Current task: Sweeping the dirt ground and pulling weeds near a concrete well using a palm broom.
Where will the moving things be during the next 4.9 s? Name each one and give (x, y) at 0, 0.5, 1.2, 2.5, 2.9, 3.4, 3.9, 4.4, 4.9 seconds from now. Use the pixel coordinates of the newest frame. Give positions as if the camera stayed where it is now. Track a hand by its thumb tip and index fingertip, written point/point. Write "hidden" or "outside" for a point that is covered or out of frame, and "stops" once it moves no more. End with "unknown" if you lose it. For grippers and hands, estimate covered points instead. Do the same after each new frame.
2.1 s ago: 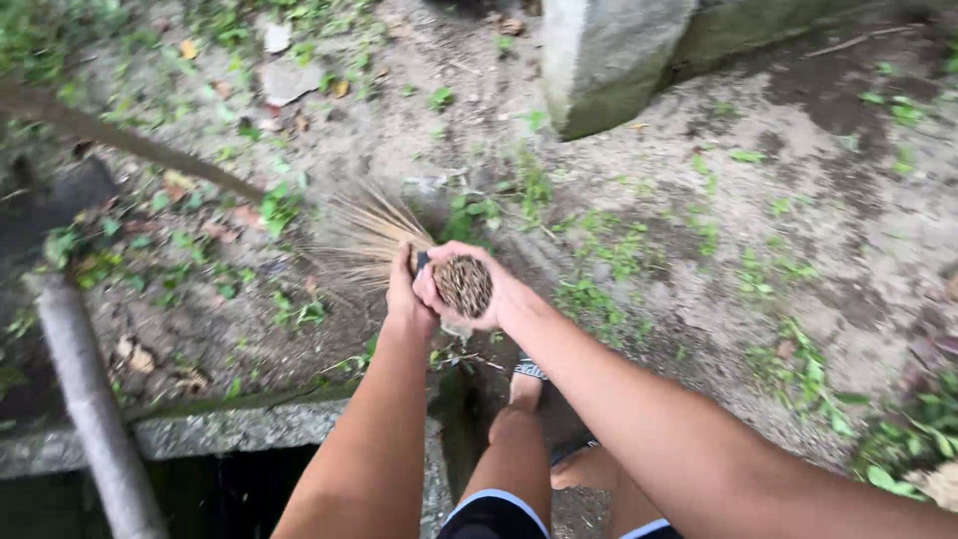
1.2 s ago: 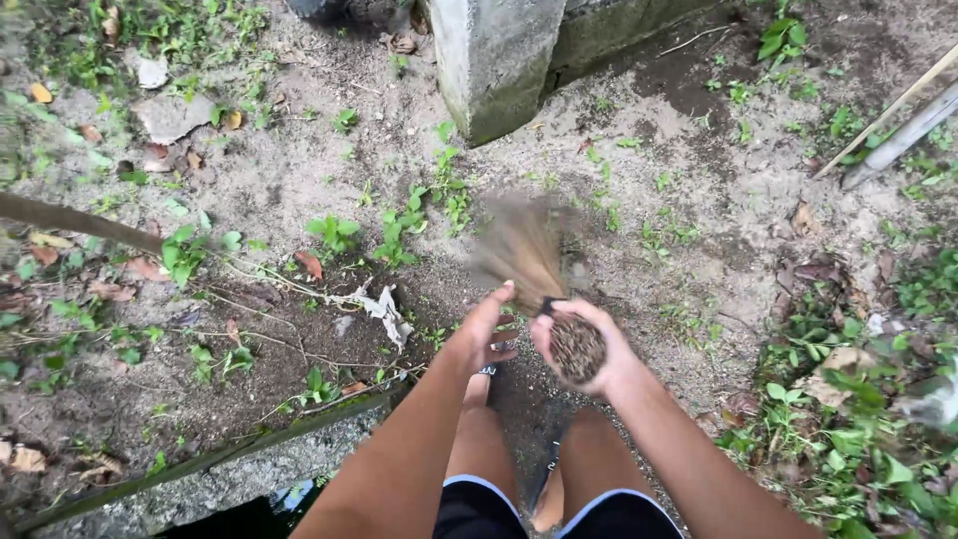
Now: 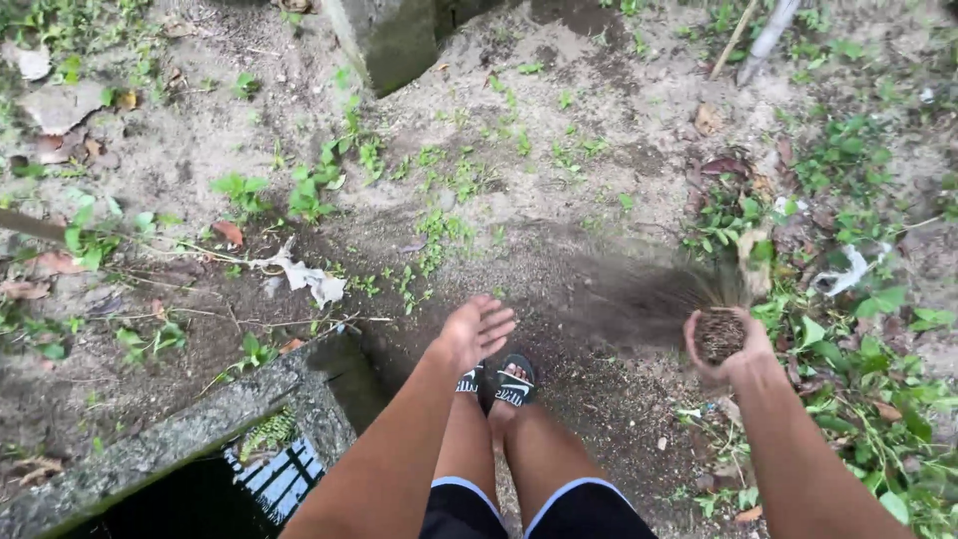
palm stick broom: (674, 317) (392, 396) outside outside outside stops
handful of leafy weeds: (308, 195) (308, 195) (308, 195) (308, 195) outside outside outside outside outside
left hand: (484, 299)/(502, 302) outside outside outside outside outside outside outside outside
right hand: (703, 312)/(688, 321) (393, 425)/(400, 422) outside outside outside outside outside outside outside

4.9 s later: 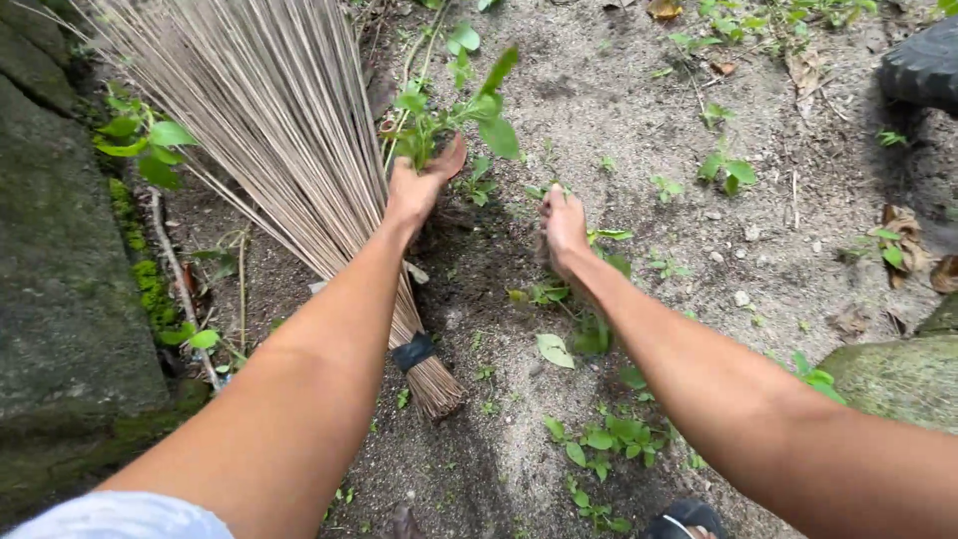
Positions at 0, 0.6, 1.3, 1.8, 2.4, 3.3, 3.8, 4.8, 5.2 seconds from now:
palm stick broom: (299, 172) (299, 172) (299, 172) (299, 172) (299, 172) (299, 172) (299, 172) (404, 111) (379, 148)
handful of leafy weeds: (449, 120) (338, 159) (423, 189) (482, 198) (504, 223) (531, 261) (521, 258) (357, 242) (330, 294)
left hand: (442, 166)/(416, 155) (415, 195)/(425, 200) (444, 221)/(439, 235) (505, 221)/(482, 227) (510, 218)/(507, 245) (542, 257)/(540, 263) (533, 277)/(537, 283) (354, 238)/(369, 254) (325, 275)/(346, 300)
right hand: (547, 188)/(538, 208) (465, 195)/(444, 153) (504, 244)/(515, 244) (511, 238)/(522, 271) (594, 255)/(610, 246) (648, 260)/(669, 276) (617, 292)/(657, 300) (481, 216)/(518, 168) (575, 329)/(580, 244)

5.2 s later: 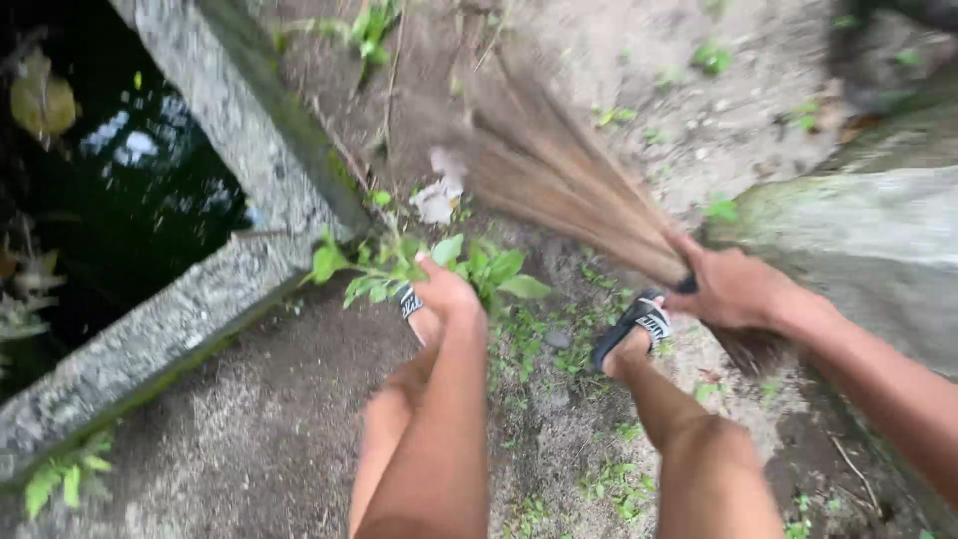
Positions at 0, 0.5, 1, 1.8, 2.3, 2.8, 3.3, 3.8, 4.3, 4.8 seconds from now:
palm stick broom: (599, 210) (671, 365) outside hidden hidden hidden outside outside outside outside
handful of leafy weeds: (431, 269) (415, 283) (289, 500) outside outside hidden hidden hidden hidden hidden
left hand: (421, 250)/(433, 268) (396, 265)/(407, 275) (267, 500)/(301, 485) outside outside outside outside outside outside outside
right hand: (670, 303)/(671, 223) (653, 345)/(642, 291) (707, 373)/(696, 334) outside outside outside (599, 535)/outside outside outside outside

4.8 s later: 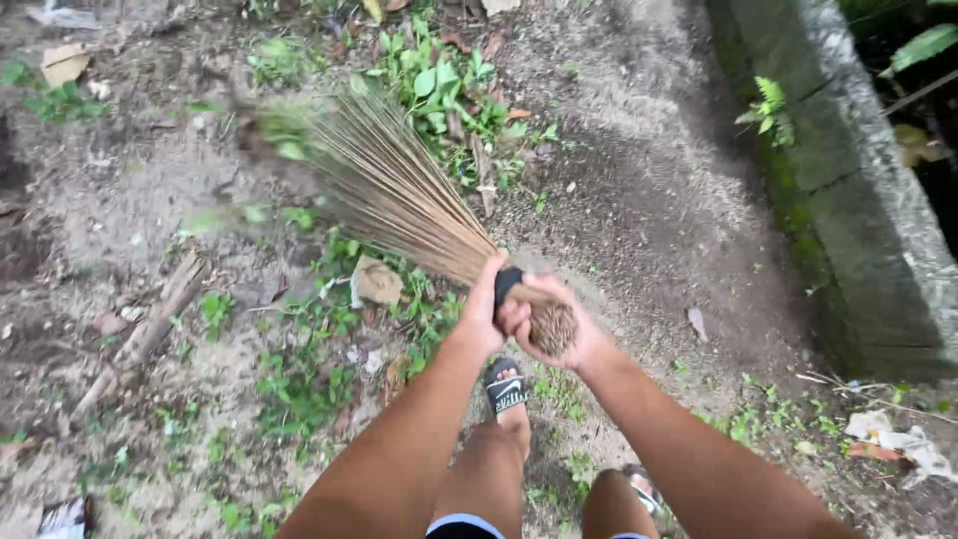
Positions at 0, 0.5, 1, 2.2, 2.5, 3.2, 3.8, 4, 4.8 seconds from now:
palm stick broom: (434, 232) (753, 355) (586, 258) (404, 113) (465, 101) (317, 113) (428, 110) (313, 109) (353, 111)
pile of loose weeds and leaves: (434, 105) (434, 105) (434, 105) outside outside outside outside outside outside
left hand: (500, 255)/(514, 287) (587, 300)/(592, 291) (517, 248)/(535, 278) (452, 147)/(456, 148) (509, 125)/(524, 149) (394, 132)/(421, 141) (439, 120)/(463, 129) (368, 126)/(395, 126) (376, 126)/(399, 135)
right hand: (534, 279)/(514, 299) (751, 348)/(730, 345) (578, 251)/(571, 257) (458, 120)/(457, 138) (518, 123)/(510, 147) (419, 127)/(408, 125) (433, 124)/(435, 139) (389, 132)/(377, 117) (363, 122)/(370, 137)

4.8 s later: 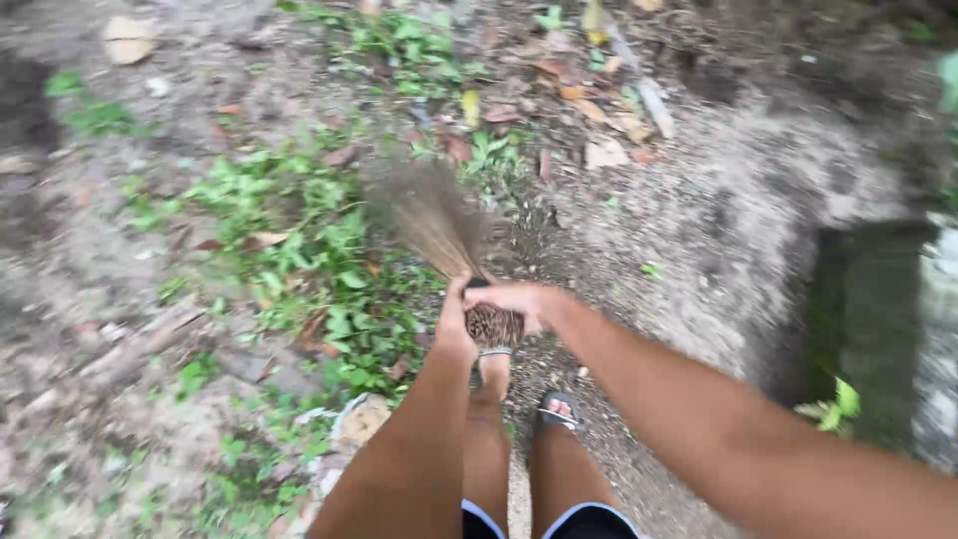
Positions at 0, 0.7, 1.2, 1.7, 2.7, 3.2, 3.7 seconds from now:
palm stick broom: (452, 255) (551, 264) (511, 254) (683, 112) (690, 134) (679, 146) (712, 88)
left hand: (470, 272)/(490, 281) (557, 278)/(565, 287) (536, 257)/(550, 290) (644, 134)/(633, 154) (691, 119)/(669, 133) (638, 117)/(646, 141) (629, 122)/(652, 138)
right hand: (466, 297)/(464, 299) (558, 291)/(550, 304) (574, 290)/(558, 290) (804, 243)/(735, 240) (743, 149)/(726, 165) (751, 119)/(724, 138) (849, 45)/(785, 75)

